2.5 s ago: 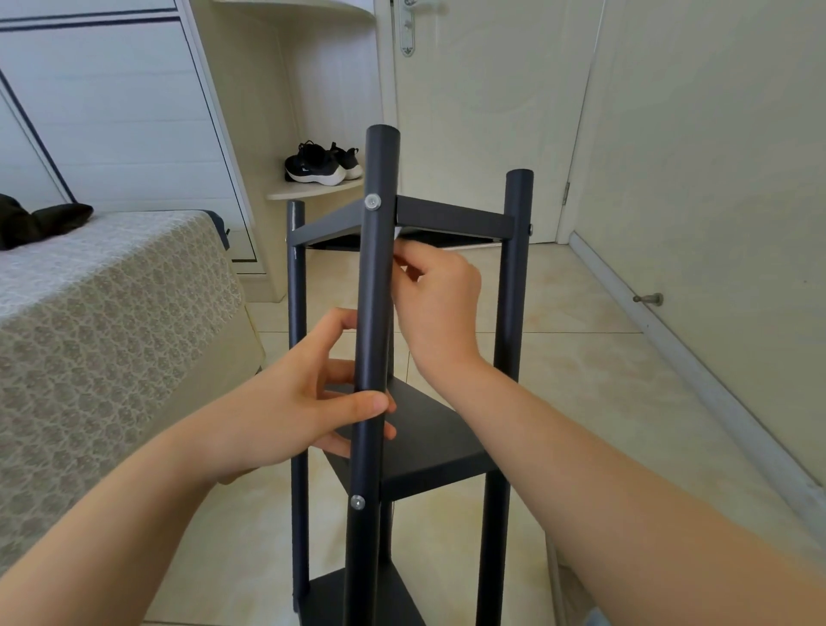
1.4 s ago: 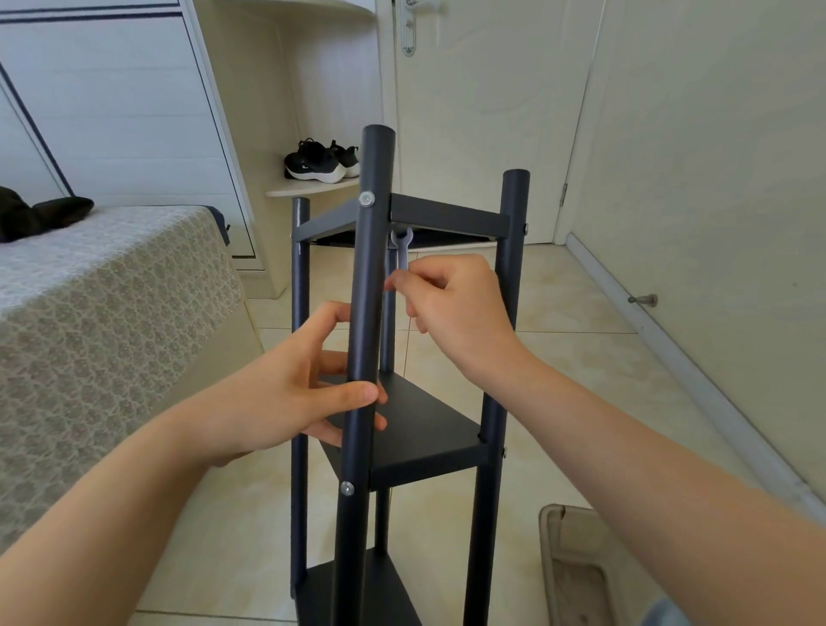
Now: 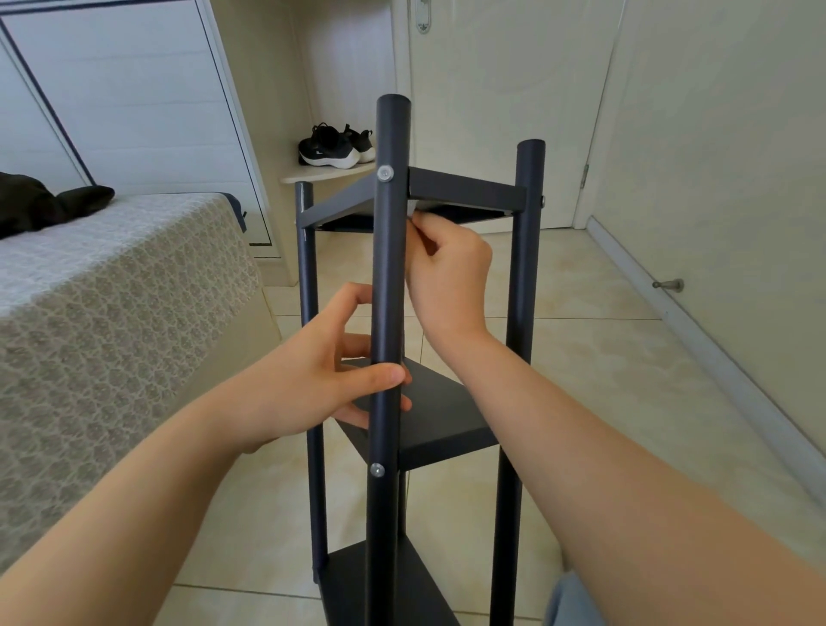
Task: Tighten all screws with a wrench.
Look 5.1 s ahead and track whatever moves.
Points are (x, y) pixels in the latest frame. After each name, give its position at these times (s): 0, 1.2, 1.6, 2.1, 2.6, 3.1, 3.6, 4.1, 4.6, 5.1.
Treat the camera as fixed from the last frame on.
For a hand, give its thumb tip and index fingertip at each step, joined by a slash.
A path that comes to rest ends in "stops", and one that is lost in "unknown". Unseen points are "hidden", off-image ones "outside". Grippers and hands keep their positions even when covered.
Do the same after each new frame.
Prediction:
black three-tier metal rack: (413, 407) (419, 416) (414, 417) (405, 416) (395, 399) (391, 389) (387, 387) (377, 386) stops
small silver wrench: (412, 213) (426, 253) (424, 251) (418, 255) (416, 298) (437, 343) (417, 456) (385, 433) (369, 424) (366, 415)
left hand: (402, 370)/(402, 302) (414, 384)/(408, 354) (423, 490)/(379, 449) (427, 499)/(407, 465) (387, 486)/(385, 437) (404, 518)/(392, 471) (393, 501)/(376, 458) (378, 504)/(359, 460) (364, 503)/(346, 456) (361, 502)/(345, 459)
right hand: (402, 219)/(389, 242) (418, 280)/(397, 282) (417, 284)/(397, 284) (413, 287)/(392, 289) (410, 323)/(393, 322) (431, 359)/(419, 356) (408, 466)/(412, 499) (380, 446)/(380, 472) (366, 434)/(358, 451) (363, 421)/(353, 432)

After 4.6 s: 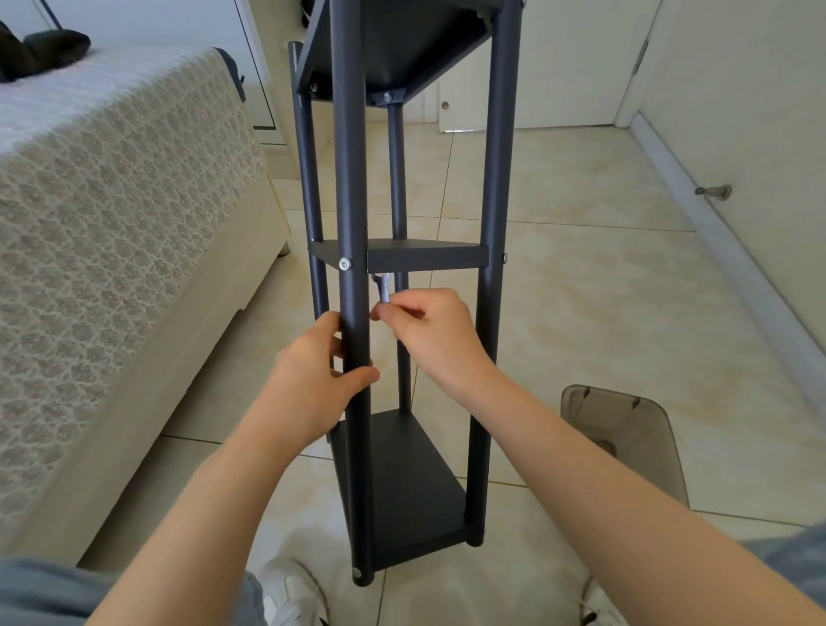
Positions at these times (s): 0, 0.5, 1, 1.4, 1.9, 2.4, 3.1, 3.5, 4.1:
small silver wrench: (385, 294) (381, 285) (363, 279) (362, 283) (379, 297) (380, 291) (376, 285) (378, 287) (381, 291)
right hand: (381, 303)/(372, 320) (378, 290)/(368, 302) (361, 286)/(360, 282) (358, 281)/(355, 291) (372, 308)/(366, 318) (376, 299)/(373, 318) (377, 286)/(369, 287) (361, 286)/(357, 295) (372, 301)/(367, 313)

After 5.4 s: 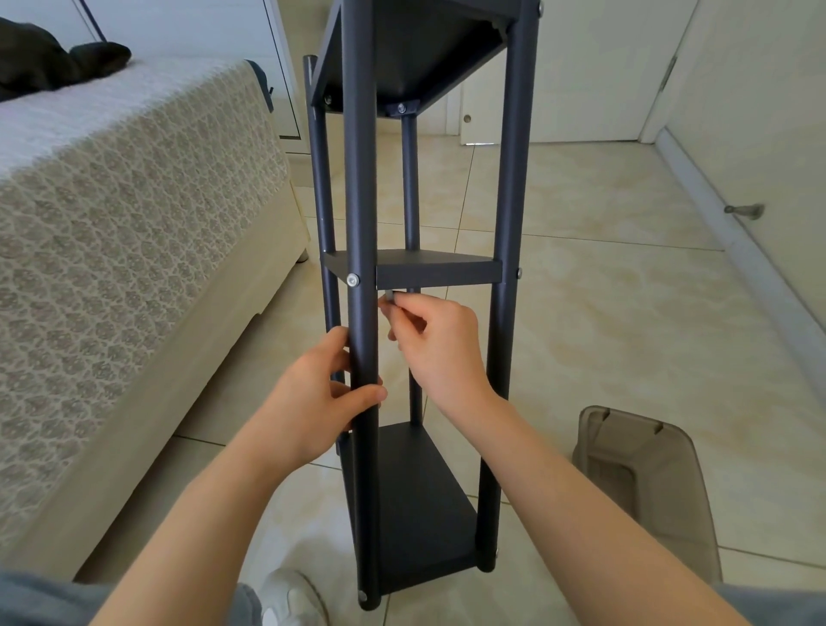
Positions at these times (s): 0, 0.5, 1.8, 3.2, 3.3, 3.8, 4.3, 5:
black three-tier metal rack: (407, 267) (406, 267) (427, 283) (474, 280) (476, 279) (470, 277) (450, 267) (437, 268)
small silver wrench: (390, 296) hidden (557, 264) (543, 213) (538, 214) (484, 204) (451, 183) (442, 197)
left hand: (384, 386)/(373, 341) (383, 387)/(376, 342) (414, 415)/(399, 354) (375, 361)/(366, 310) (380, 360)/(359, 298) (458, 373)/(452, 350) (437, 354)/(426, 321) (441, 383)/(419, 304)
right hand: (384, 302)/(377, 303) (376, 297)/(375, 309) (548, 283)/(534, 298) (535, 232)/(514, 238) (527, 236)/(507, 240) (478, 221)/(458, 221) (446, 201)/(429, 201) (436, 213)/(419, 220)

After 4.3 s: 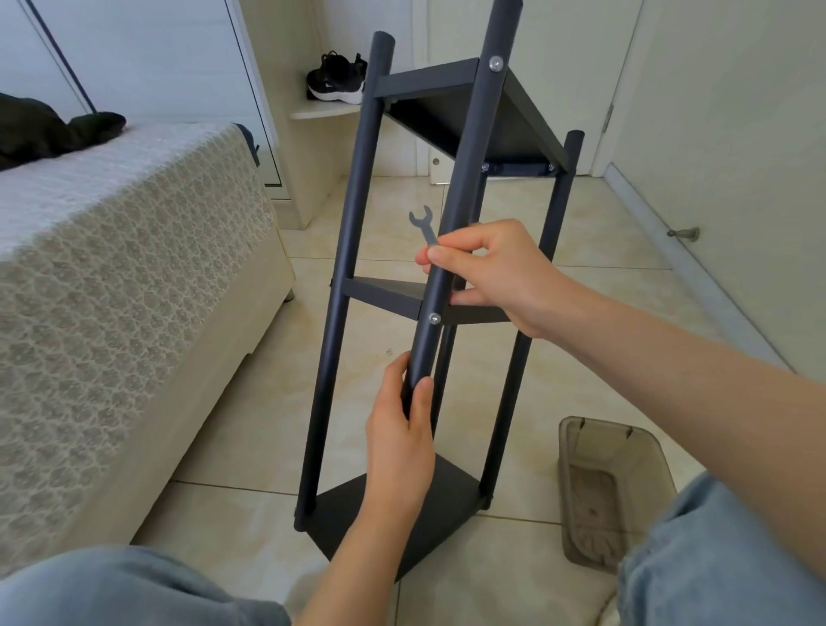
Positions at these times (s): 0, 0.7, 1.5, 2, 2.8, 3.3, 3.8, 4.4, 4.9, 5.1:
black three-tier metal rack: (434, 302) (423, 303) (420, 300) (417, 299) (414, 300) (417, 299) (412, 297) (420, 298) stops
small silver wrench: (430, 236) (423, 248) (439, 353) (408, 332) (397, 321) (392, 325) (386, 328) (391, 319) (385, 320) (383, 320)
left hand: (428, 376)/(416, 348) (432, 401)/(410, 334) (416, 392)/(391, 325) (405, 397)/(379, 327) (397, 395)/(372, 324) (386, 394)/(365, 323) (378, 388)/(364, 318) (385, 387)/(373, 319) stops
right hand: (427, 251)/(413, 251) (420, 261)/(406, 266) (430, 362)/(428, 375) (404, 340)/(396, 347) (390, 328)/(384, 333) (383, 316)/(378, 323) (383, 339)/(380, 355) (389, 328)/(384, 337) (380, 320)/(377, 326) (377, 318)/(372, 328)

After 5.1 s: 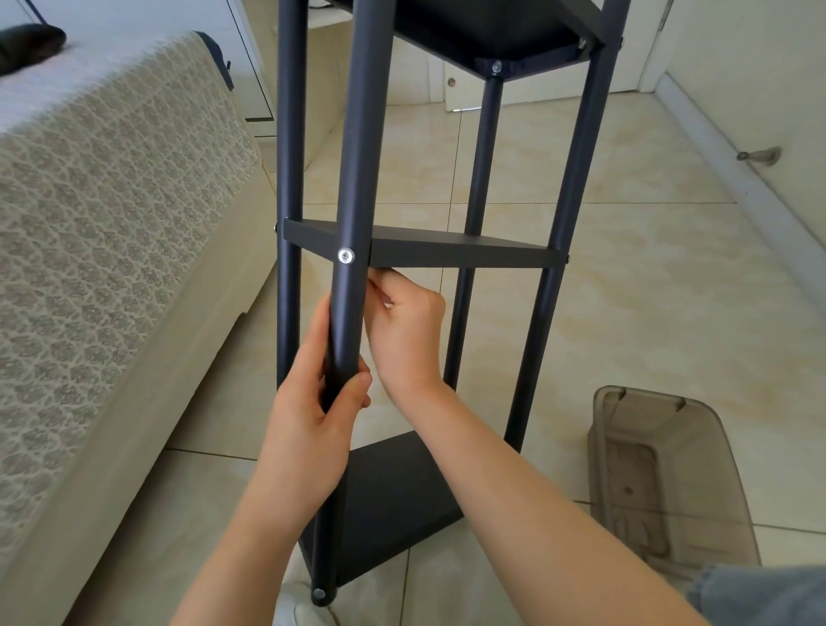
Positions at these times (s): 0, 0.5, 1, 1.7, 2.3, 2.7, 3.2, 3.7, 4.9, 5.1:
black three-tier metal rack: (417, 248) (404, 247) (409, 248) (433, 249) (436, 249) (427, 246) (429, 244) (455, 257) (432, 256) (427, 260)
small silver wrench: (369, 277) (363, 278) (369, 280) hidden hidden (430, 310) (576, 265) (599, 207) (597, 187) (602, 153)
left hand: (366, 370)/(342, 285) (356, 367)/(329, 281) (355, 368)/(329, 285) (370, 373)/(349, 280) (370, 371)/(351, 282) (369, 365)/(347, 276) (367, 366)/(344, 277) (395, 388)/(384, 335) (281, 344)/(275, 283) (275, 348)/(269, 289)
right hand: (361, 275)/(356, 288) (359, 292)/(354, 306) (366, 291)/(356, 300) (377, 278)/(371, 290) (376, 274)/(369, 287) (419, 323)/(412, 319) (570, 278)/(558, 296) (581, 227)/(572, 226) (579, 219)/(567, 222) (587, 187)/(567, 195)

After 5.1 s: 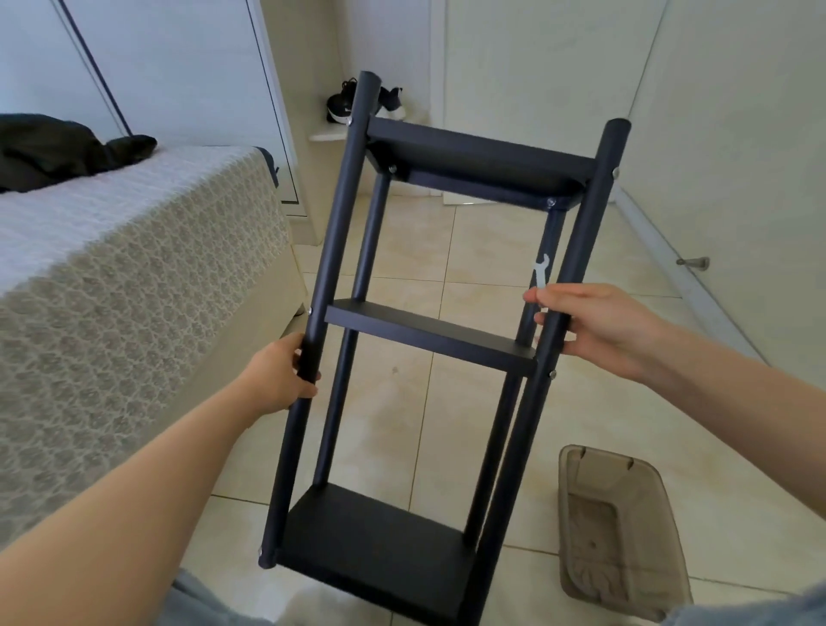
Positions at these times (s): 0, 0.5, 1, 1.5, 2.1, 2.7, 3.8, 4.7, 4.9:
black three-tier metal rack: (430, 336) (433, 330) (470, 342) (480, 335) (461, 339) (476, 341) (478, 333) (474, 331) (470, 331)
small silver wrench: (541, 279) (526, 230) (490, 217) (453, 223) (433, 238) (517, 339) (472, 352) (455, 348) (448, 347)
left hand: (312, 393)/(310, 348) (318, 394)/(312, 352) (377, 392)/(365, 346) (490, 423)/(471, 366) (464, 425)/(448, 377) (465, 428)/(454, 381) (456, 418)/(447, 371) (447, 417)/(440, 367) (443, 417)/(435, 363)
right hand: (533, 298)/(521, 301) (517, 251)/(501, 258) (479, 237)/(463, 241) (447, 238)/(430, 240) (431, 256)/(415, 258) (515, 348)/(506, 358) (471, 357)/(459, 366) (450, 355)/(439, 360) (442, 352)/(434, 356)

